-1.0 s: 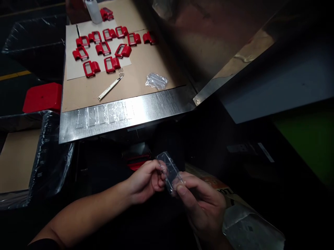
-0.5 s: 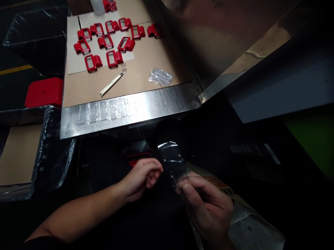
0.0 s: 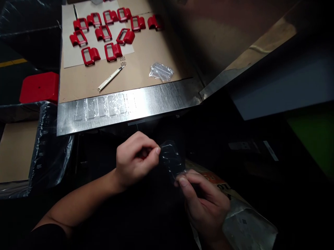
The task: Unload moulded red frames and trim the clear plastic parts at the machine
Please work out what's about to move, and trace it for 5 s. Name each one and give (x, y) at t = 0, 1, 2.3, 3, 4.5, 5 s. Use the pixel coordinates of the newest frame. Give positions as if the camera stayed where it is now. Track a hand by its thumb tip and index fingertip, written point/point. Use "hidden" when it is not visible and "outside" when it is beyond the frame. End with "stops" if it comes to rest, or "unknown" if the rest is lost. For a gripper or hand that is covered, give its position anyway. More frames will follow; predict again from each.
clear plastic part with film: (172, 161) (176, 162) (163, 165) (153, 166) (160, 156) (160, 158)
left hand: (161, 150)/(159, 152) (162, 185)/(150, 185) (173, 182)/(156, 155) (162, 173)/(140, 133) (143, 201)/(162, 161) (148, 165)/(164, 167)
right hand: (180, 178)/(179, 182) (186, 179)/(181, 188) (168, 187)/(167, 190) (163, 187)/(162, 194) (167, 173)/(165, 182) (171, 176)/(167, 183)

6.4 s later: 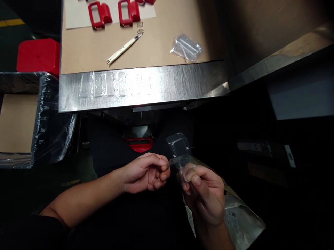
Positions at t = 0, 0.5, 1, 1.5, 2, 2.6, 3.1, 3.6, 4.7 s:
clear plastic part with film: (181, 153) (180, 151) (178, 156) (177, 158) (176, 152) (173, 155) (170, 148) (169, 149) (153, 167)
left hand: (164, 162)/(162, 169) (163, 162)/(167, 178) (162, 161)/(164, 169) (164, 170)/(164, 176) (159, 158)/(166, 173) (160, 156)/(160, 162) (136, 149)/(138, 146) (155, 179)/(162, 163) (127, 178)/(153, 153)
right hand: (194, 175)/(188, 183) (194, 174)/(187, 182) (191, 178)/(185, 186) (191, 178)/(185, 187) (190, 174)/(184, 181) (186, 176)/(180, 182) (180, 167)/(175, 173) (177, 168)/(172, 173) (167, 180)/(166, 191)

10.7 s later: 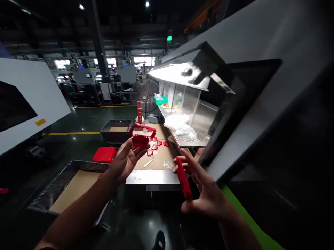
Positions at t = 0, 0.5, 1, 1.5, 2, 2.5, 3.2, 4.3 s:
red moulded frame: (142, 135) (154, 102) (147, 93) (152, 90) (163, 89) (171, 92) (134, 144) (139, 146)
red moulded frame: (183, 179) (180, 102) (172, 91) (173, 90) (184, 92) (192, 97) (151, 140) (155, 145)
left hand: (133, 139)/(139, 139) (145, 104)/(158, 104) (138, 97)/(151, 95) (142, 94)/(154, 90) (151, 93)/(165, 91) (159, 95)/(172, 94) (134, 144)/(133, 144) (137, 145)/(135, 147)
right hand: (183, 209)/(183, 151) (196, 97)/(168, 97) (188, 86)/(163, 86) (184, 83)/(165, 83) (194, 88)/(180, 83) (205, 92)/(186, 88) (148, 142)/(154, 136) (154, 144)/(156, 144)

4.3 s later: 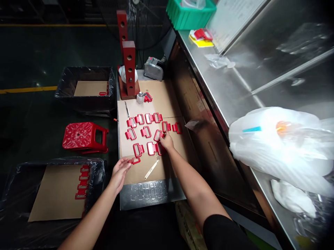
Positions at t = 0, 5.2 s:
red moulded frame: (135, 161) (137, 150)
right hand: (159, 136)/(162, 132) (184, 168)/(186, 167)

